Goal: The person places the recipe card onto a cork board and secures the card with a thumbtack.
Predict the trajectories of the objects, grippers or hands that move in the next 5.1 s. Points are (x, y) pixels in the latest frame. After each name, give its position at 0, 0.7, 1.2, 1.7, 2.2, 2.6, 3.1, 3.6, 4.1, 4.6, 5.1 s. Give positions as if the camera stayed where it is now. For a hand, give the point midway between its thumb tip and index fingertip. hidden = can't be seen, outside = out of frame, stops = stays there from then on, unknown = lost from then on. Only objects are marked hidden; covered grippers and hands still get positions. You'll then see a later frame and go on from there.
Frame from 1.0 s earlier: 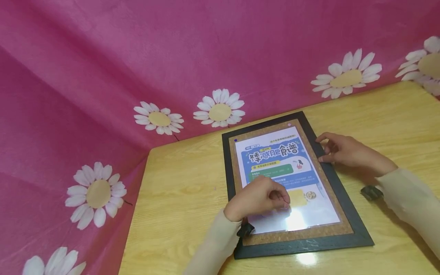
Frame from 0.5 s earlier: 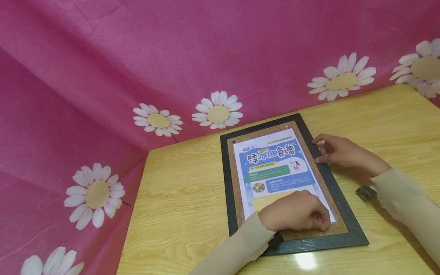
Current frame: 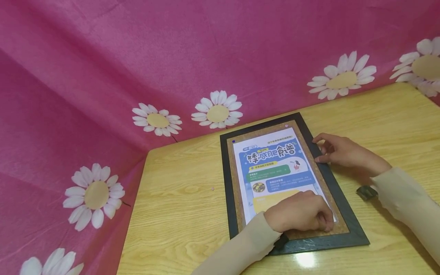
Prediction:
left hand: (326, 223) (324, 222) (323, 219) (323, 219) (316, 210) (272, 184) (227, 177) (216, 178) (217, 186) stops

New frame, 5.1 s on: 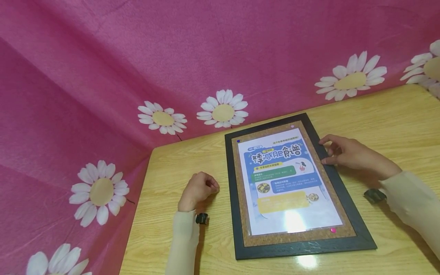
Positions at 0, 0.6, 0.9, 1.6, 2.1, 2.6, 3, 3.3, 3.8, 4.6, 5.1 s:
pale pink thumbtack: (217, 189) (223, 186) (228, 188) (262, 222) hidden hidden hidden hidden hidden (266, 236) (266, 235)
left hand: (221, 187) (226, 182) (232, 184) (264, 218) (270, 231) (266, 232) (265, 231) (266, 231) (267, 230) (263, 228) (263, 228)

